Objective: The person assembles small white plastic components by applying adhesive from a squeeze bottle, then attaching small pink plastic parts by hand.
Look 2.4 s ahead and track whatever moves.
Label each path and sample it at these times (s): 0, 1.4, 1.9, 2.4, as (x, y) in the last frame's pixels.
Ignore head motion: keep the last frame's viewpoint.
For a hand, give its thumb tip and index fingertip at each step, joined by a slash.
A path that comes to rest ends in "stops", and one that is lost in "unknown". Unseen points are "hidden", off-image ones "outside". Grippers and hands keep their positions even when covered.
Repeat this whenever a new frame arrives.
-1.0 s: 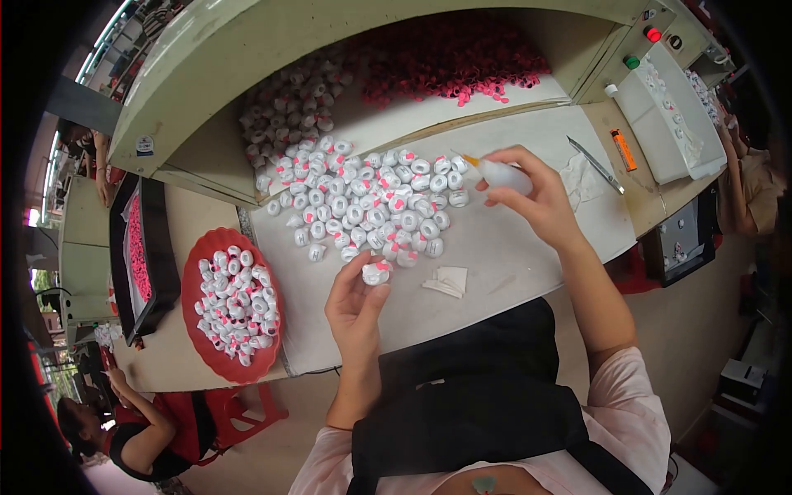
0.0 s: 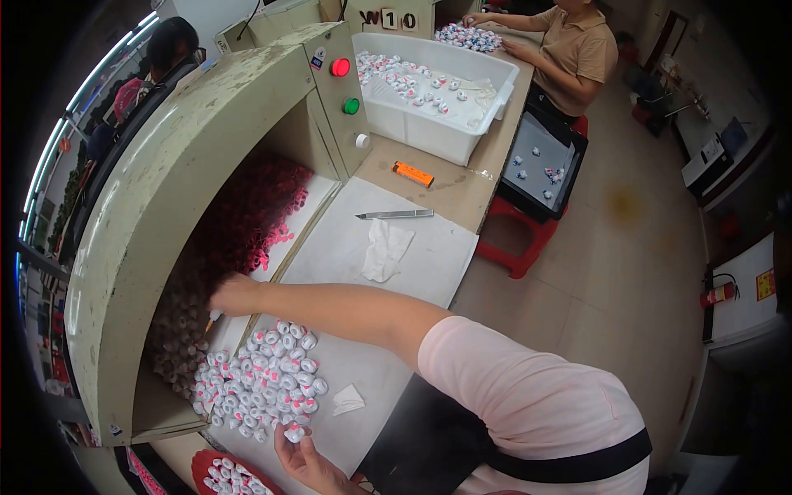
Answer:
glue squeeze bottle with orange nozzle: (217, 313) (363, 370) (360, 373) (378, 375)
small white plastic component with pink accents: (295, 432) (329, 411) (332, 409) (334, 405)
small pink and black plastic part: hidden (333, 389) (337, 385) (352, 399)
left hand: (303, 438)/(275, 425) (341, 419)/(312, 402) (346, 416)/(318, 398) (347, 410)/(322, 397)
right hand: (227, 308)/(217, 307) (344, 387)/(338, 381) (344, 387)/(337, 383) (358, 397)/(358, 390)

